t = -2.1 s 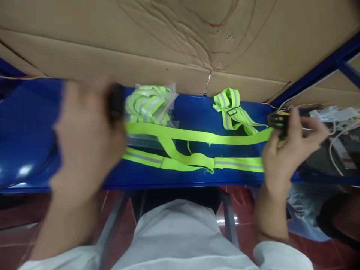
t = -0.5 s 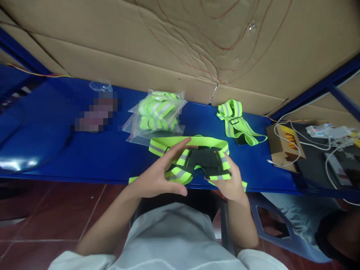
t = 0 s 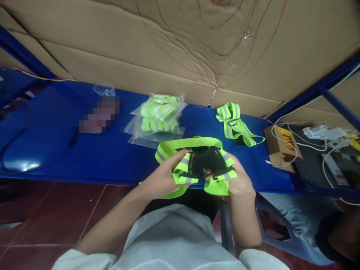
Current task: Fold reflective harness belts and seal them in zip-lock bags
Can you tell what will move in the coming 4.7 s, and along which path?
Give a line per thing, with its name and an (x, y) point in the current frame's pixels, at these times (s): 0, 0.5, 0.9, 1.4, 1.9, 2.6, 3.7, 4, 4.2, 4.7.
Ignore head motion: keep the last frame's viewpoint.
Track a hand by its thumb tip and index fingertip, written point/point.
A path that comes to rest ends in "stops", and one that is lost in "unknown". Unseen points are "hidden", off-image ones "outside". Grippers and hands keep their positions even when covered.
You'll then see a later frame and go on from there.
neon reflective harness belt: (200, 165) (200, 171) (201, 167) (197, 164) (197, 167) (196, 170) (212, 143) (209, 138) (202, 136) (198, 136)
left hand: (198, 184)/(196, 158) (194, 206)/(201, 166) (204, 174)/(201, 172) (201, 159)/(200, 163) (209, 176)/(206, 158) (208, 180)/(206, 168) (218, 163)/(225, 151) (221, 140)/(222, 142) (217, 135)/(217, 138) (215, 132)/(216, 131)
right hand: (210, 177)/(206, 156) (209, 182)/(204, 168) (212, 170)/(203, 168) (204, 163)/(193, 169) (198, 178)/(203, 143) (199, 179)/(195, 149) (229, 110)/(229, 119) (233, 95)/(225, 91) (220, 95)/(214, 103) (206, 109)/(207, 107)

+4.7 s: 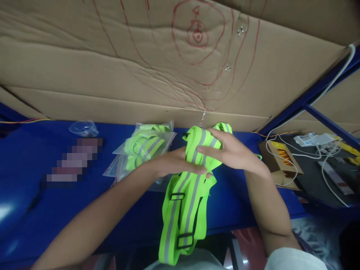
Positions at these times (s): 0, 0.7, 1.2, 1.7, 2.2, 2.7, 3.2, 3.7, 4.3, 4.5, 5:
neon reflective harness belt: (192, 180) (193, 176) (195, 177) (197, 175) (198, 173) (192, 177) (195, 174) (197, 160) (192, 161) (193, 161) (202, 152)
left hand: (211, 173)/(212, 166) (205, 164)/(202, 154) unknown
right hand: (197, 148)/(198, 141) (200, 147)/(200, 139) (199, 147)/(205, 144) (200, 155)/(202, 145) (204, 148)/(206, 138) (196, 139)/(191, 136) (192, 144)/(202, 146) (203, 144)/(205, 154) (190, 154)/(191, 134) (192, 145)/(194, 131) (208, 135)/(205, 142)

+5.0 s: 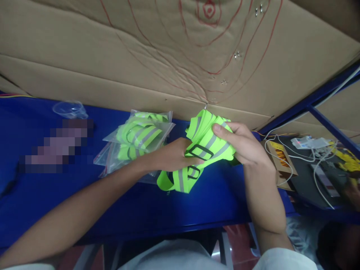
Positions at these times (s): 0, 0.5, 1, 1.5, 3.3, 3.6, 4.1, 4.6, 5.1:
neon reflective harness belt: (202, 146) (191, 153) (194, 160) (195, 153) (224, 132) (212, 142) (209, 138) (206, 145) (201, 148)
left hand: (206, 162)/(203, 159) (204, 158)/(205, 152) (196, 176)/(195, 171) (197, 163)/(203, 157) (196, 151)/(199, 104) (217, 171)/(215, 149) (210, 166)/(208, 158) (207, 169)/(207, 159) (210, 167)/(209, 158)
right hand: (211, 127)/(206, 136) (198, 135)/(190, 137) (186, 160)/(186, 129) (190, 151)/(191, 125) (218, 132)/(222, 107) (202, 146)/(205, 114) (204, 131)/(205, 127) (208, 127)/(202, 128) (210, 123)/(198, 124)

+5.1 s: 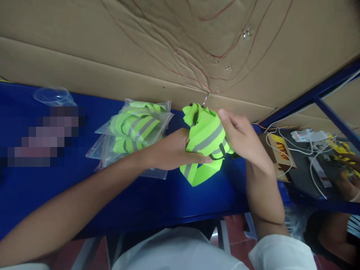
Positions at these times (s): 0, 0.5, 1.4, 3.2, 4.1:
neon reflective harness belt: (205, 141) (201, 142) (210, 130) (232, 108) (242, 95)
left hand: (213, 161)/(212, 152) (212, 166)/(211, 154) (218, 155)/(217, 144) (193, 60)/(222, 69) (222, 93)/(229, 71)
right hand: (216, 114)/(201, 115) (198, 142)/(193, 112) (199, 126)/(203, 110) (230, 112)/(226, 87) (240, 106)/(233, 90)

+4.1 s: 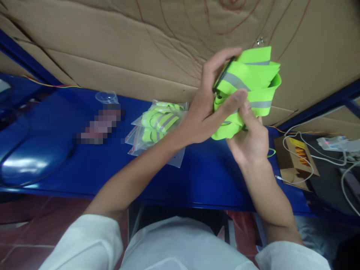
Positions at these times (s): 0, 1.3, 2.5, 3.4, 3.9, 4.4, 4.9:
neon reflective harness belt: (246, 90) (224, 145) (207, 171) (195, 191) (196, 194) (193, 187) (206, 172)
clear zip-lock bag: (160, 154) hidden (163, 161) (181, 163) (179, 164) (182, 159) (180, 153)
right hand: (244, 99)/(240, 87) (226, 145)/(222, 136) (212, 175)/(200, 164) (201, 202)/(192, 190) (203, 197)/(189, 181) (201, 194)/(190, 179) (206, 173)/(199, 166)

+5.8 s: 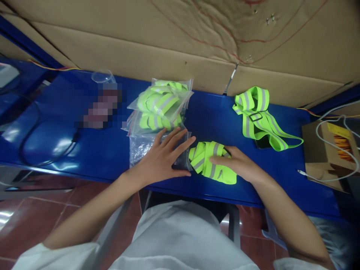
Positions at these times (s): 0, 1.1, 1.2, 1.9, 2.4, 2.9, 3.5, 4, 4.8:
neon reflective harness belt: (211, 161) (210, 158) (207, 159) (208, 171) (209, 171) (208, 170) (212, 168) (212, 167) (217, 161)
clear zip-lock bag: (157, 152) (162, 158) (162, 159) (167, 160) (168, 159) (170, 155) (171, 153) (173, 150) (178, 144)
left hand: (190, 173)/(195, 139) (196, 180)/(192, 139) (196, 180)/(192, 139) (196, 187)/(206, 150) (200, 180)/(211, 147) (199, 176)/(211, 145) (204, 182)/(214, 142) (204, 177)/(216, 145) (206, 159)/(221, 138)
right hand: (208, 159)/(204, 152) (209, 160)/(203, 152) (207, 162)/(203, 152) (203, 156)/(201, 149) (208, 154)/(204, 152) (206, 152)/(203, 150) (207, 152)/(209, 148) (207, 153)/(207, 149) (209, 155)/(213, 143)

